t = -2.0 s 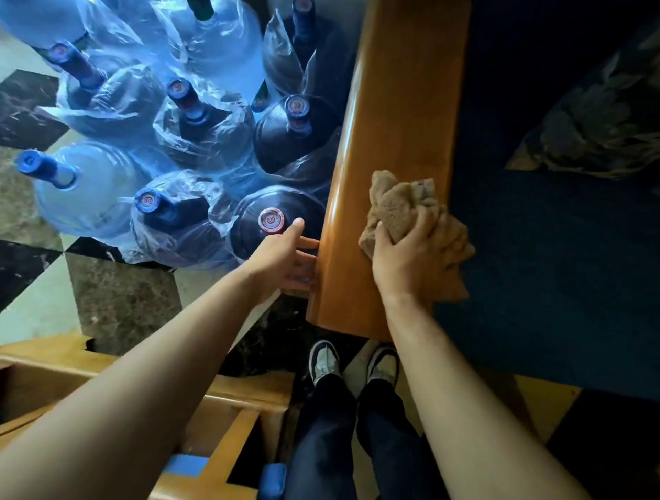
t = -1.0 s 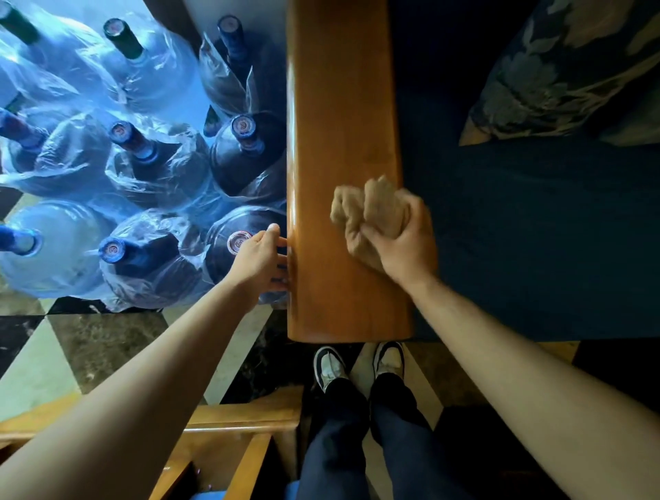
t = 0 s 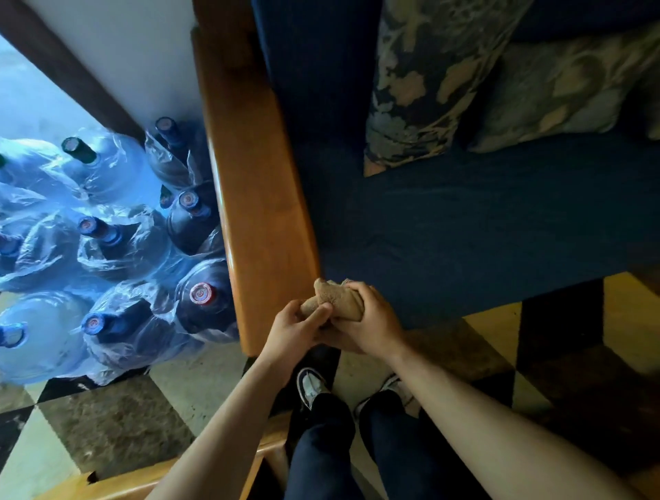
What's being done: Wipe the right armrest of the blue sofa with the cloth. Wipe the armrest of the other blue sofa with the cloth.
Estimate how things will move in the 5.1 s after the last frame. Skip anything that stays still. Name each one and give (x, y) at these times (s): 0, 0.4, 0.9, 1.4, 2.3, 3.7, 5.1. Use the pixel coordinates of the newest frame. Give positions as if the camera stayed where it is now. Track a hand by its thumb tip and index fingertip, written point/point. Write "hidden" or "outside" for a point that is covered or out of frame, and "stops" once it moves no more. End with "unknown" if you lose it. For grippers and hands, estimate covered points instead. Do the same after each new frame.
tan cleaning cloth: (336, 305) (545, 338) outside outside outside outside outside
left hand: (329, 306)/(323, 308) (539, 308)/(521, 305) outside outside outside outside outside
right hand: (327, 321)/(339, 288) (546, 332)/(553, 316) outside outside outside outside outside

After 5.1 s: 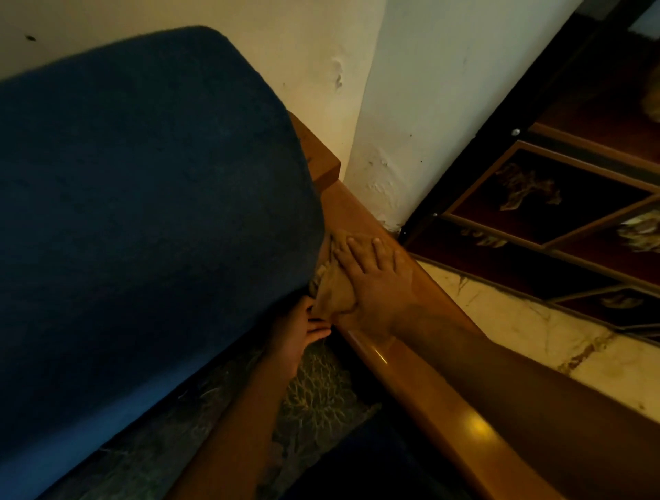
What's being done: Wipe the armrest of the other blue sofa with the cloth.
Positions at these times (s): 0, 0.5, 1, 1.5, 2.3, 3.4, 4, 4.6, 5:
tan cleaning cloth: (345, 276) (376, 258) (381, 310) (414, 340) (403, 283) (422, 311) (467, 309) (387, 382) (500, 376)
left hand: (308, 300)/(325, 301) (324, 299)/(326, 299) (328, 287)/(323, 289) (371, 279)/(386, 243) (372, 269)/(392, 228) (399, 280)/(388, 229) (401, 281)/(386, 232) (409, 284)/(385, 237) (460, 361)/(431, 293)
right hand: (324, 311)/(336, 241) (361, 261)/(391, 235) (366, 323)/(386, 262) (394, 361)/(421, 295) (381, 297)/(418, 269) (390, 335)/(425, 298) (472, 298)/(473, 316) (384, 426)/(398, 360) (510, 368)/(518, 363)

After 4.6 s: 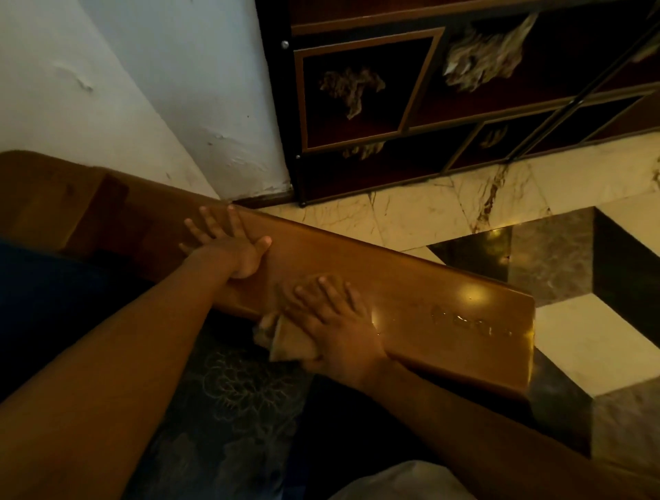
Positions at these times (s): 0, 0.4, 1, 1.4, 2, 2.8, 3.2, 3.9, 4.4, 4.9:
tan cleaning cloth: (297, 332) (389, 265) (384, 310) (472, 365) (527, 281) (488, 295) (413, 332) (540, 390) outside outside
left hand: (273, 239)/(233, 211) (349, 275)/(300, 234) (346, 279)/(300, 232) (350, 276)/(307, 235) (345, 278)/(308, 236) (342, 279)/(315, 249) (340, 271)/(307, 238) (429, 312)/(384, 283) outside/(621, 351) outside
right hand: (314, 367)/(296, 309) (388, 256)/(402, 245) (374, 338)/(380, 290) (476, 380)/(443, 323) (531, 277)/(526, 285) (491, 294)/(506, 285) (388, 346)/(409, 302) (547, 413)/(540, 358) outside outside

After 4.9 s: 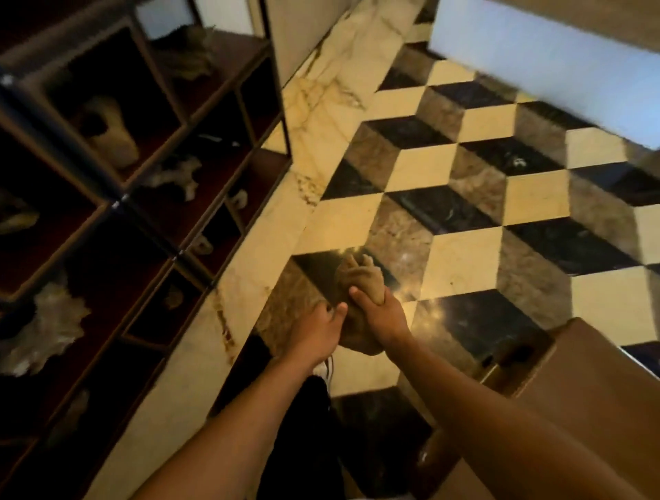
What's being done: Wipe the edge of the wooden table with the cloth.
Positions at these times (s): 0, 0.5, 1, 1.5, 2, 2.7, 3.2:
tan cleaning cloth: (360, 297) (491, 201) outside outside outside outside outside
left hand: (344, 301)/(337, 311) (496, 173)/(485, 196) outside outside outside outside outside
right hand: (349, 288)/(355, 286) (510, 181)/(509, 196) outside outside outside outside outside

